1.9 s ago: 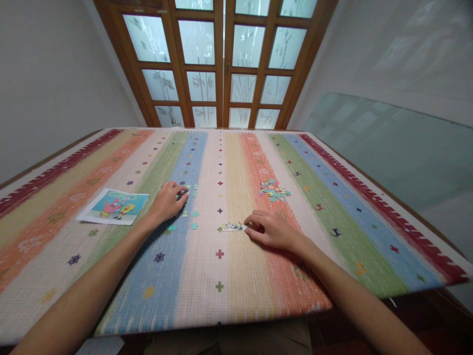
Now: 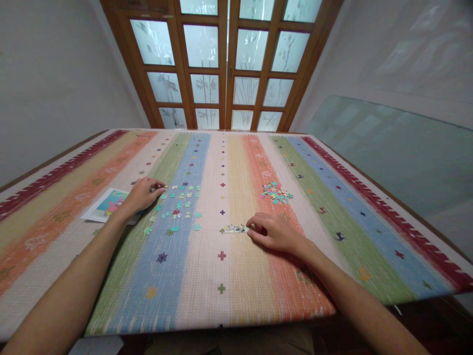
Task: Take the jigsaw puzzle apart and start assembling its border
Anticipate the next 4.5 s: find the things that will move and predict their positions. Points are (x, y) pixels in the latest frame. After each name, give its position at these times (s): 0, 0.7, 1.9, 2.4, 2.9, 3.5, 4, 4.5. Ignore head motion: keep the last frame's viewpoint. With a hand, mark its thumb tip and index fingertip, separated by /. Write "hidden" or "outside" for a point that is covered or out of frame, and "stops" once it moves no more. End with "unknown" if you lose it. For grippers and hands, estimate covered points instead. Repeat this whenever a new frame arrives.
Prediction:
pale green jigsaw edge piece: (164, 188) (185, 194) (223, 229) stops
left hand: (165, 190)/(165, 190) (186, 193)/(182, 195) (221, 230)/(221, 231) (221, 232)/(218, 234) (222, 232)/(221, 234) (224, 231)/(224, 231) (204, 208)/(206, 207) (190, 196)/(190, 196)

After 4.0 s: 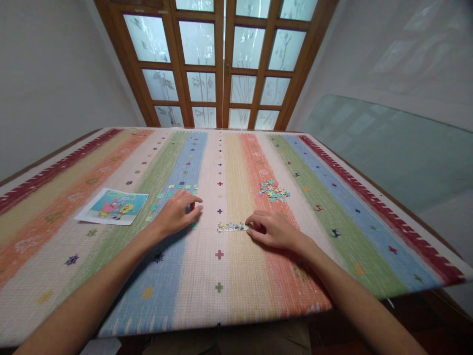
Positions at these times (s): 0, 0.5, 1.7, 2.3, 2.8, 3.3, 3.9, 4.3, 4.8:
pale green jigsaw edge piece: (185, 193) (185, 193) (198, 204) (216, 226) stops
left hand: (201, 207)/(203, 206) (187, 195)/(187, 195) (196, 200)/(196, 202) (212, 225)/(214, 227) (216, 227)/(217, 229) (195, 210)/(202, 211) (114, 168)/(132, 180) (137, 184)/(138, 189) (141, 208)/(146, 209)
right hand: (250, 231)/(248, 230) (250, 231)/(249, 230) (250, 231)/(249, 231) (250, 231)/(248, 231) (250, 231)/(249, 231) (251, 232)/(249, 230) (257, 230)/(251, 221) (256, 224)/(252, 221) (255, 223)/(253, 224)

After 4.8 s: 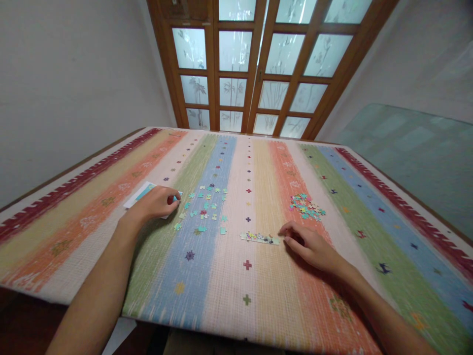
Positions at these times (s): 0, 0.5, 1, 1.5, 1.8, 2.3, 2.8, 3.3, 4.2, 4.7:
light green jigsaw border piece: (214, 217) (214, 217) (214, 217) (214, 215) (215, 215) (233, 229) (239, 233) stops
left hand: (176, 204)/(179, 205) (178, 207)/(184, 206) (213, 221)/(215, 217) (214, 219)/(214, 217) (215, 219)/(214, 218) (232, 232)/(233, 227) (238, 238)/(238, 235) stops

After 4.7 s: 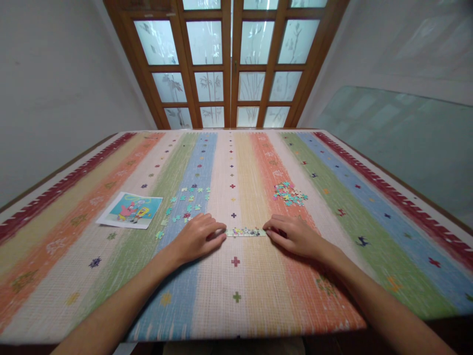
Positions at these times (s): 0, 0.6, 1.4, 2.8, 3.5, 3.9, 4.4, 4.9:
left hand: (225, 235)/(226, 232) (224, 239)/(224, 243) (225, 241)/(224, 243) (219, 227)/(224, 221) (185, 191)/(184, 183) (184, 191)/(183, 186) (183, 189)/(184, 187) (185, 187)/(181, 183)

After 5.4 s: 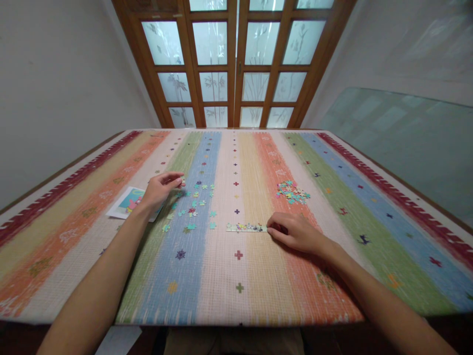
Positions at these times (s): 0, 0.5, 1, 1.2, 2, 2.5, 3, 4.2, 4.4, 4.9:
left hand: (184, 180)/(182, 177) (183, 180)/(181, 177) (183, 180)/(181, 178) (182, 182)/(181, 181) (178, 182)/(178, 184) (166, 219)/(168, 217) (169, 220)/(168, 218) (180, 210)/(168, 215) (175, 194)/(172, 195) (182, 189)/(183, 188)

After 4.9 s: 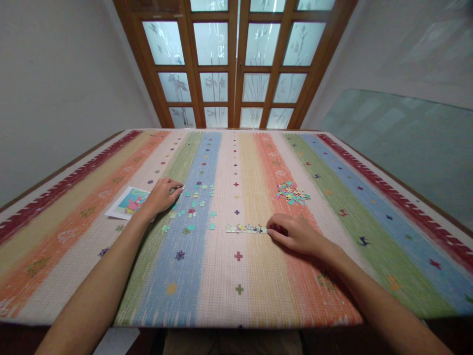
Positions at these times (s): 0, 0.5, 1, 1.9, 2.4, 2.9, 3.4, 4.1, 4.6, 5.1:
small green jigsaw piece: hidden hidden hidden hidden (166, 196) (171, 198) (181, 197) (223, 225) (226, 229) (226, 229)
left hand: (182, 190)/(183, 189) (175, 188)/(178, 186) (174, 220)/(172, 216) (173, 220)/(170, 218) (163, 201)/(164, 202) (166, 200)/(169, 201) (179, 199)/(182, 200) (223, 230)/(226, 226) (228, 232)/(228, 231) (228, 232)/(228, 230)

